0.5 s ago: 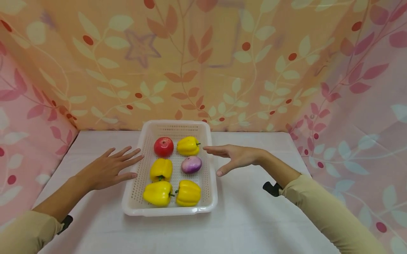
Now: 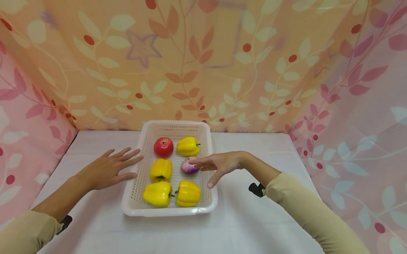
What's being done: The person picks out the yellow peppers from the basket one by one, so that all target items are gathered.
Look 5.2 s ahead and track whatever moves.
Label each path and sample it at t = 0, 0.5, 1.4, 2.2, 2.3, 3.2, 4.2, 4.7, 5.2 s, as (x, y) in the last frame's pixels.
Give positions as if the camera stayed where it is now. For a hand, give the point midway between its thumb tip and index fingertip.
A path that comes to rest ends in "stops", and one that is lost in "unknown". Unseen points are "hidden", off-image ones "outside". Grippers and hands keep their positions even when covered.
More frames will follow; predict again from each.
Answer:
yellow bell pepper: (188, 194) (188, 194) (188, 194) (182, 195) (182, 195) (191, 169) (234, 138) (251, 139) (257, 147)
right hand: (196, 174) (188, 179) (179, 190) (174, 194) (174, 194) (184, 166) (234, 132) (251, 134) (258, 142)

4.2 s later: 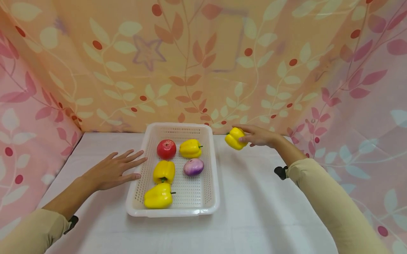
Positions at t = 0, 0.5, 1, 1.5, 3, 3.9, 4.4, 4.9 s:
yellow bell pepper: (236, 139) (253, 141) (259, 148) (260, 154) (255, 157) stops
right hand: (236, 134) (253, 136) (260, 144) (261, 148) (255, 149) (203, 154) (174, 174) (162, 188)

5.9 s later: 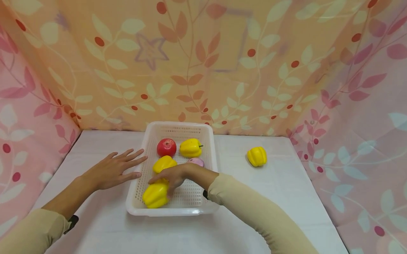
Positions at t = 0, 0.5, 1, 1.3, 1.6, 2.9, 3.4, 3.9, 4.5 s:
yellow bell pepper: (156, 195) (157, 194) (163, 193) (175, 182) (190, 173) (236, 134) (238, 143) (237, 150) (236, 151)
right hand: (156, 193) (154, 191) (161, 189) (174, 179) (189, 169) (237, 133) (240, 141) (241, 149) (240, 149)

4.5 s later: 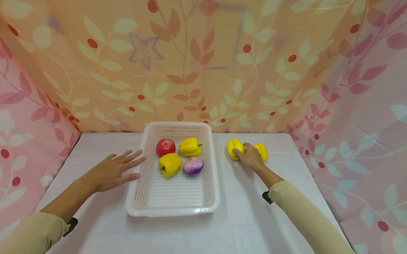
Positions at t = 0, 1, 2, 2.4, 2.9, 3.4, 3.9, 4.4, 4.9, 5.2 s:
yellow bell pepper: (170, 165) (170, 165) (170, 165) (170, 165) (168, 165) (166, 166) (164, 166) (166, 159) (187, 156) (210, 151)
right hand: (239, 147) (218, 128) (171, 158) (166, 162) (165, 164) (163, 166) (160, 166) (162, 159) (183, 157) (204, 152)

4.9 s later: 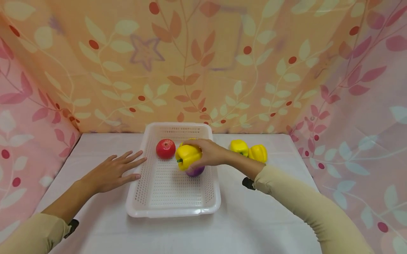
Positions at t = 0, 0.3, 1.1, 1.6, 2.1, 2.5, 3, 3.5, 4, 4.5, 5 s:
yellow bell pepper: (188, 157) (211, 152) (254, 160) (265, 170) (269, 174) stops
right hand: (183, 158) (205, 152) (250, 160) (262, 169) (266, 172) (267, 171) (270, 155) (244, 132) (215, 132) (197, 137) (184, 142)

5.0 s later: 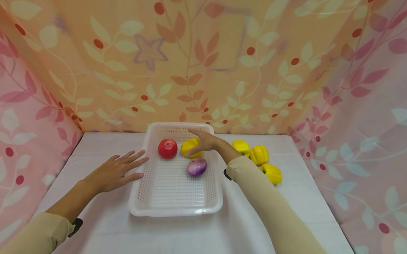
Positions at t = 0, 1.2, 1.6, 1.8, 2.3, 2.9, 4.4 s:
yellow bell pepper: (191, 148) (188, 148) (188, 148) (187, 148) (187, 149) (204, 148) (243, 165)
right hand: (186, 142) (190, 145) (189, 145) (189, 144) (189, 145) (207, 144) (246, 165)

